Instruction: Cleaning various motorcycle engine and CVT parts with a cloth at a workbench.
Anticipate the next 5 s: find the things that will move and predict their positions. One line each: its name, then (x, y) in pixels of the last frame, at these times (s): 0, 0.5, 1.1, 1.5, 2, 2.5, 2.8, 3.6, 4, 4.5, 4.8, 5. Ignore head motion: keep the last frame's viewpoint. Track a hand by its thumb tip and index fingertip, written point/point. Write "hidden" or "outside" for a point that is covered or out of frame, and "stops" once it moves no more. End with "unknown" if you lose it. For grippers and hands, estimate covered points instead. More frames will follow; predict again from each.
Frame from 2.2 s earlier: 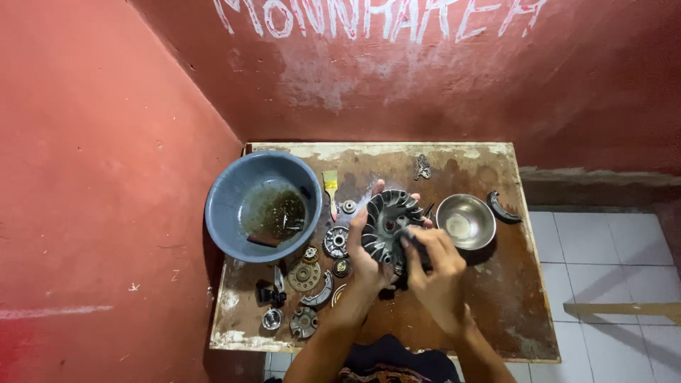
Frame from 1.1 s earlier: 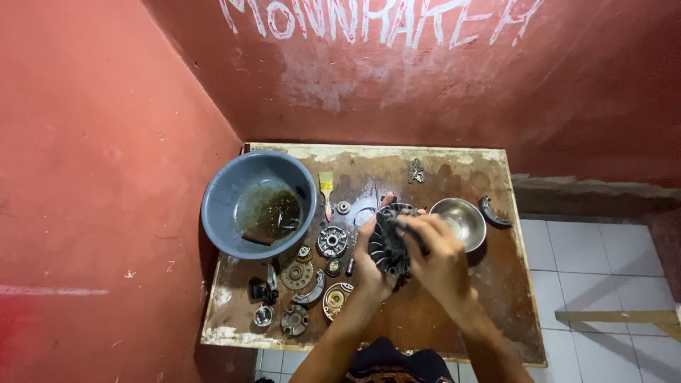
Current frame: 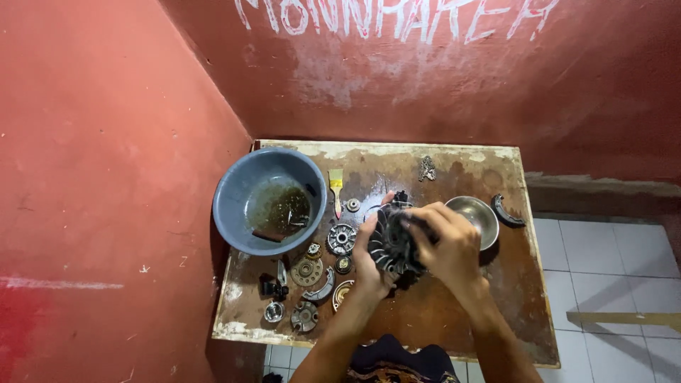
finned metal CVT drive face: (396, 236) (394, 233) (392, 234) (389, 234) (395, 239) (383, 228) (393, 222) (391, 227) (402, 232) (408, 226) (408, 223) (405, 234)
dirty dark gray cloth: (408, 227) (399, 244) (403, 239) (394, 253) (405, 236) (387, 268) (405, 260) (412, 236) (407, 222) (391, 239) (390, 232) (404, 224)
left hand: (370, 218)/(389, 194) (366, 215)/(389, 192) (370, 215)/(390, 192) (366, 216)/(388, 193) (371, 218)/(390, 197) (354, 205)/(379, 193) (376, 208)/(380, 206) (353, 222)/(372, 187) (365, 225)/(389, 191) (356, 222)/(400, 186) (356, 219)/(398, 186) (358, 220)/(397, 191)
right hand: (407, 222)/(409, 212) (392, 250)/(395, 238) (399, 234)/(401, 230) (386, 264)/(386, 250) (402, 238)/(400, 227) (381, 282)/(383, 269) (394, 266)/(406, 253) (410, 232)/(416, 220) (407, 228)/(410, 219) (385, 259)/(388, 245) (386, 246)/(390, 235) (401, 231)/(406, 222)

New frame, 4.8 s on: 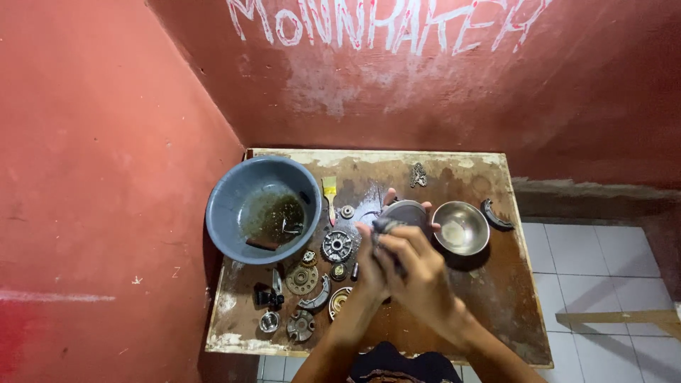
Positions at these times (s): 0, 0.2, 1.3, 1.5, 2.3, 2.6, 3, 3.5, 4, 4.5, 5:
finned metal CVT drive face: (403, 226) (400, 237) (402, 237) (399, 228) (394, 236) (389, 226) (396, 236) stops
dirty dark gray cloth: (386, 235) (399, 227) (415, 222) (385, 231) (405, 224) (379, 255) (392, 225) (388, 235) (395, 230) (405, 228) (397, 231)
left hand: (352, 223)/(392, 189) (353, 224)/(391, 194) (367, 220)/(391, 192) (358, 218)/(388, 183) (359, 218)/(384, 191) (353, 210)/(379, 183) (364, 216)/(388, 191) (367, 218)/(395, 192) (367, 219)/(397, 194) stops
right hand: (382, 249)/(386, 238) (397, 234)/(402, 225) (423, 218)/(427, 211) (381, 240)/(386, 231) (410, 226)/(415, 218) (378, 267)/(379, 255) (388, 231)/(395, 222) (384, 242)/(390, 232) (392, 239)/(396, 230) (400, 235)/(407, 227) (392, 241)/(398, 233)

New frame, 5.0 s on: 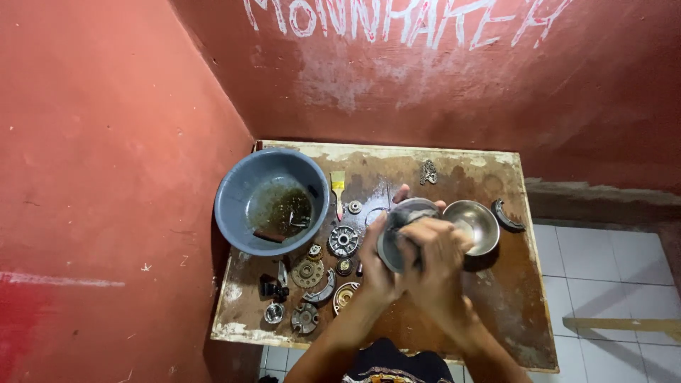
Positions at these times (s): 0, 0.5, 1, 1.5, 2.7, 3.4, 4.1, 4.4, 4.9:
finned metal CVT drive face: (409, 234) (404, 228) (406, 233) (405, 219) (406, 224) (398, 254) (372, 265) (359, 258) (356, 151)
dirty dark gray cloth: (405, 229) (401, 235) (431, 254) (406, 232) (384, 232) (403, 241) (382, 283) (415, 276) (431, 271)
left hand: (378, 211)/(410, 187) (375, 212)/(401, 182) (398, 213)/(406, 219) (391, 209)/(396, 187) (374, 205)/(393, 180) (376, 226)/(396, 206) (350, 248)/(361, 234) (344, 235)/(353, 226) (371, 164)/(351, 140)
right hand: (400, 239)/(406, 230) (399, 244)/(405, 239) (437, 251)/(439, 246) (406, 224)/(414, 215) (380, 252)/(387, 242) (418, 234)/(417, 224) (383, 292)/(395, 271) (426, 269)/(424, 264) (440, 265)/(441, 262)

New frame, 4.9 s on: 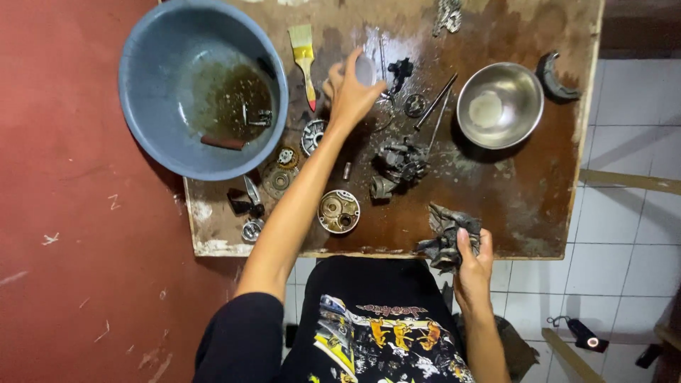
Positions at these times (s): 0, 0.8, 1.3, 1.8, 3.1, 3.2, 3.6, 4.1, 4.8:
finned metal CVT drive face: (364, 70) (365, 32) (381, 99) stops
dirty dark gray cloth: (450, 237) (442, 237) (434, 231) (435, 246) (430, 230) (422, 223) (420, 236) (403, 236) (419, 193)
metal variator pulley with roller slots: (317, 138) (317, 138) (317, 138) (331, 169) (363, 176) (374, 187) (405, 208) (399, 220) (408, 226)
left hand: (384, 89)/(358, 50) (395, 41)/(374, 7) (372, 52)/(356, 35) (348, 184)/(327, 166) (356, 178)/(350, 166) (364, 187)/(364, 172) (395, 213)/(396, 176) (371, 198)/(402, 175) (385, 200)/(413, 196)
right hand: (462, 231)/(464, 227) (454, 230)/(455, 225) (447, 225)/(448, 221) (446, 239)/(449, 236) (442, 224)/(443, 218) (438, 216)/(436, 207) (422, 238)/(429, 222) (418, 252)/(416, 220) (418, 201)/(432, 174)

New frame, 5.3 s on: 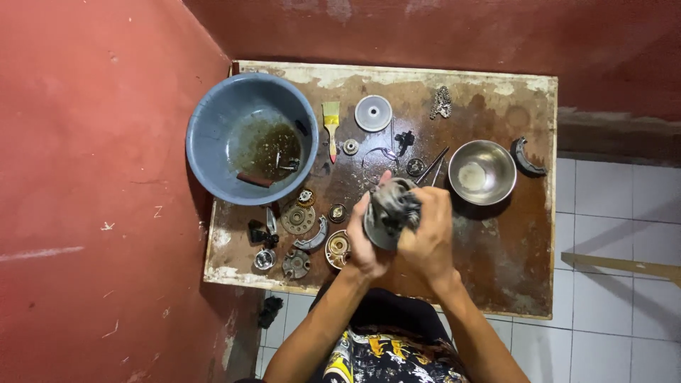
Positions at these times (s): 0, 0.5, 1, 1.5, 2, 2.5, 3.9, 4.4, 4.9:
dirty dark gray cloth: (397, 207) (379, 241) (391, 205) (389, 213) (398, 207) (414, 200) (390, 243) (386, 250) (376, 259)
metal variator pulley with roller slots: (390, 217) (393, 215) (383, 200) (397, 211) (399, 215) (398, 217) (387, 218) (387, 222) (385, 228)
left hand: (360, 193)/(386, 172) (368, 188)/(401, 177) (354, 179)/(380, 159) (371, 185)/(403, 173) (369, 186)/(403, 168) (370, 188)/(401, 169) (359, 193)/(391, 174) (359, 198)/(392, 178) (358, 204)/(391, 184)
right hand: (403, 220)/(415, 191) (397, 252)/(386, 228) (375, 242)/(395, 205) (388, 228)/(394, 208) (395, 221)/(403, 199) (411, 208)/(423, 190) (398, 258)/(397, 242) (394, 268)/(394, 250) (381, 281)/(382, 263)

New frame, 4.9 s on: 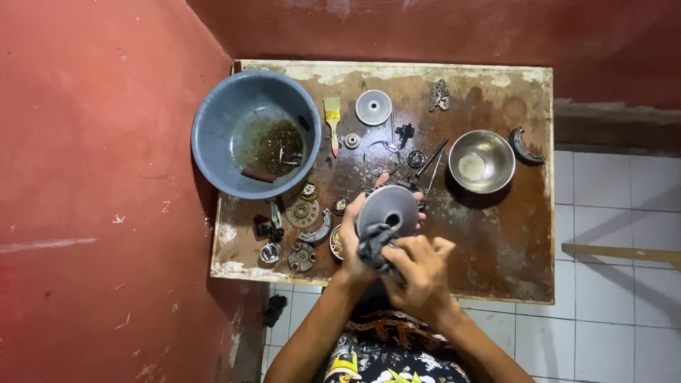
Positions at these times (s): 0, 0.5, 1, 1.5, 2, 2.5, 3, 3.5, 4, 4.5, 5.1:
dirty dark gray cloth: (379, 248) (385, 247) (381, 245) (382, 252) (381, 248) (387, 240) (389, 236) (384, 236) (375, 253) (384, 253) (412, 210)
left hand: (360, 193)/(392, 173) (353, 189)/(386, 168) (363, 187)/(397, 166) (361, 191)/(395, 168) (362, 189)/(397, 166) (363, 188)/(397, 168) (370, 189)/(404, 170) (365, 191)/(398, 169) (364, 192)/(397, 171) (373, 196)/(410, 178) (358, 194)/(391, 175)
right hand: (384, 269)/(385, 251) (385, 268)/(391, 252) (383, 269)/(386, 246) (384, 271)/(385, 256) (382, 270)/(387, 249) (386, 264)/(391, 246) (386, 256)/(395, 235) (384, 257)/(391, 240) (383, 273)/(377, 256) (386, 271)/(387, 252) (418, 225)/(421, 206)

